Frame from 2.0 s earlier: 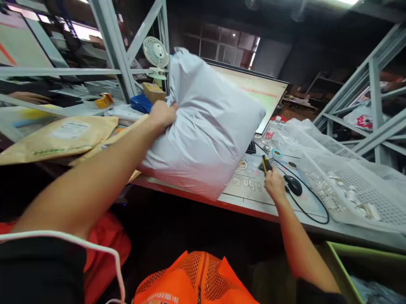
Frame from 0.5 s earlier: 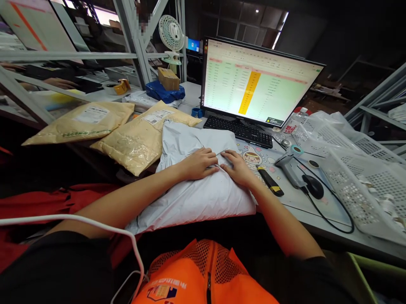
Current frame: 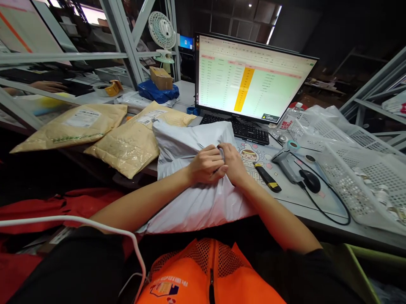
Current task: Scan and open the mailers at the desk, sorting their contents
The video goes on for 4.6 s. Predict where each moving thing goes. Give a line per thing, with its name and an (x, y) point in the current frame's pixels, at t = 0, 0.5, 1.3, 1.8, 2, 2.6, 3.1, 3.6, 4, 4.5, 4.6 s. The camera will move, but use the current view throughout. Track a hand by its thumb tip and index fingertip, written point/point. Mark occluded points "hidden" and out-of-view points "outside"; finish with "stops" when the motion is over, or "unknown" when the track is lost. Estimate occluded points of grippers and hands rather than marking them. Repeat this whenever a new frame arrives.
light grey poly mailer: (193, 182) (194, 175) (194, 159) (183, 171) (187, 174) (189, 183) (193, 196) (193, 202) (194, 214) (195, 223) (195, 223)
large torn cream and clear bag: hidden (226, 151) (209, 180) (221, 151) (219, 157) (198, 186) (205, 186) (215, 191) (215, 181) (214, 196) (211, 195)
cream and white beauty pouch: hidden hidden hidden hidden hidden (220, 185) (229, 178) (234, 172) (226, 147) (243, 164) (249, 155)
left hand: (226, 165)/(214, 171) (251, 179)/(230, 184) (199, 252)/(183, 262) (247, 199)/(244, 193) (244, 199)/(244, 200) (227, 262)/(218, 251) (224, 177)/(228, 165) (231, 181)/(247, 161) (219, 143)/(222, 132) (233, 164)/(234, 153) (238, 168)/(234, 154)
right hand: (219, 159)/(215, 147) (237, 125)/(234, 123) (238, 118)/(236, 119) (241, 156)/(244, 152) (245, 156)/(242, 155) (250, 150)/(249, 151) (249, 168)/(249, 167) (257, 167)/(253, 171) (260, 174)/(261, 171) (236, 199)/(237, 172) (225, 184)/(233, 157)

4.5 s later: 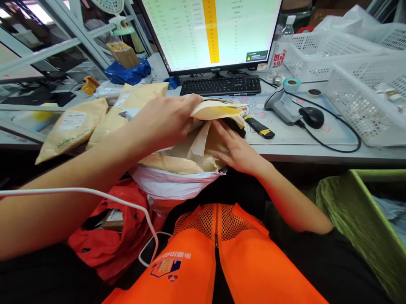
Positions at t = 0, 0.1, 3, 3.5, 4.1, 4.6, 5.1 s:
light grey poly mailer: (174, 179) (174, 179) (180, 181) (192, 165) (199, 168) (195, 166) (193, 165)
black and yellow utility knife: (259, 127) (259, 127) hidden hidden (261, 113) (212, 118) (261, 138)
large torn cream and clear bag: (190, 154) (186, 153) hidden hidden outside stops
tan inner mailer: hidden hidden hidden (219, 140) (227, 141) (220, 138) (224, 136)
cream and white beauty pouch: (209, 112) (210, 99) (110, 105) stops
left hand: (191, 113)/(196, 103) (195, 115)/(194, 103) (194, 161)/(206, 156) (203, 146)/(207, 137) (207, 147)/(209, 130) (177, 104)/(198, 106) (194, 121)/(201, 117)
right hand: (216, 152)/(208, 125) (199, 140)/(200, 109) unknown

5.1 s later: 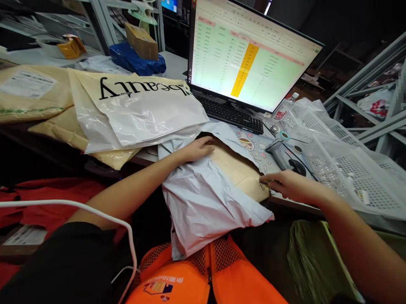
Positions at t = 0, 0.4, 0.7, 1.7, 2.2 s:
light grey poly mailer: (206, 194) (210, 200) (209, 198) (217, 173) (211, 175)
tan inner mailer: (238, 169) (238, 171) (237, 166) (240, 182) (234, 189)
left hand: (215, 147)/(217, 142) (224, 169)/(222, 167) (227, 168)/(221, 169) (241, 178)/(228, 183) (236, 242)/(214, 246)
right hand: (265, 178)/(259, 177) (265, 162)/(264, 153) (232, 168)/(225, 161) unknown

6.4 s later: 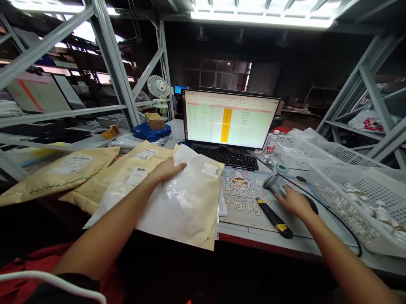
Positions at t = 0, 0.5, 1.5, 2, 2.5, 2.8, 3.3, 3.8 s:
grey barcode scanner: (275, 186) (269, 181) (275, 193) (275, 193) (275, 193) (272, 190) (270, 187) (251, 208)
small cream and frosted pouch: (185, 196) (190, 207) (216, 203) hidden hidden hidden hidden hidden
small cream and white beauty pouch: (222, 203) (222, 203) (222, 203) (208, 198) (212, 197) (177, 147) (219, 198) (213, 198)
left hand: (185, 165)/(177, 162) (190, 172)/(182, 160) (207, 190)/(195, 190) (192, 183)/(180, 174) (195, 183)/(190, 166) (181, 156)/(172, 134) (198, 220)/(209, 218) (202, 222)/(212, 216)
right hand: (280, 196)/(284, 192) (269, 188)/(273, 190) (247, 234)/(232, 204) unknown

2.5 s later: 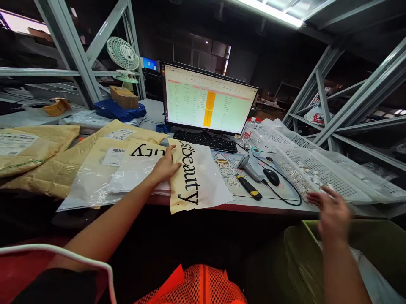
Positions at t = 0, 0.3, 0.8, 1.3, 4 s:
grey barcode scanner: (250, 168) (248, 166) (246, 165) (235, 175) (251, 161)
cream and white beauty pouch: (138, 166) (138, 166) (138, 166) (138, 166) (201, 167)
small cream and white beauty pouch: (197, 176) (166, 124) (204, 175) (199, 176) hidden
left hand: (181, 163)/(174, 147) (171, 132)/(162, 108) (187, 194)/(197, 191) (191, 195)/(199, 189) (185, 153)/(188, 158)
right hand: (324, 194)/(324, 189) (251, 170)/(254, 165) (246, 171)/(249, 166) (242, 186)/(240, 184) (250, 168)/(254, 166)

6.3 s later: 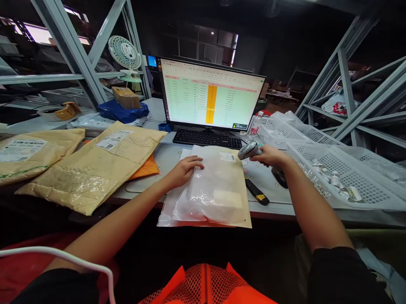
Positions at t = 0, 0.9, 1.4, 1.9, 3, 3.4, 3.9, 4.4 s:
grey barcode scanner: (250, 151) (254, 162) (259, 169) stops
cream and white beauty pouch: (168, 211) (213, 216) (233, 219) (210, 212) (212, 220) (212, 217) stops
large cream and frosted pouch: (209, 187) (201, 191) (198, 201) (175, 188) (174, 199) (176, 197) stops
left hand: (194, 167)/(203, 169) (188, 166)/(183, 163) (193, 174)/(187, 166) (160, 162)/(155, 160) (160, 167)/(155, 167) (159, 167)/(155, 168) (160, 167)/(155, 166) (158, 167)/(150, 162)
right hand: (251, 160)/(253, 160) (251, 167)/(257, 161) (219, 160)/(224, 156) (217, 147)/(218, 145) (274, 166)/(276, 163) (273, 174)/(275, 170) stops

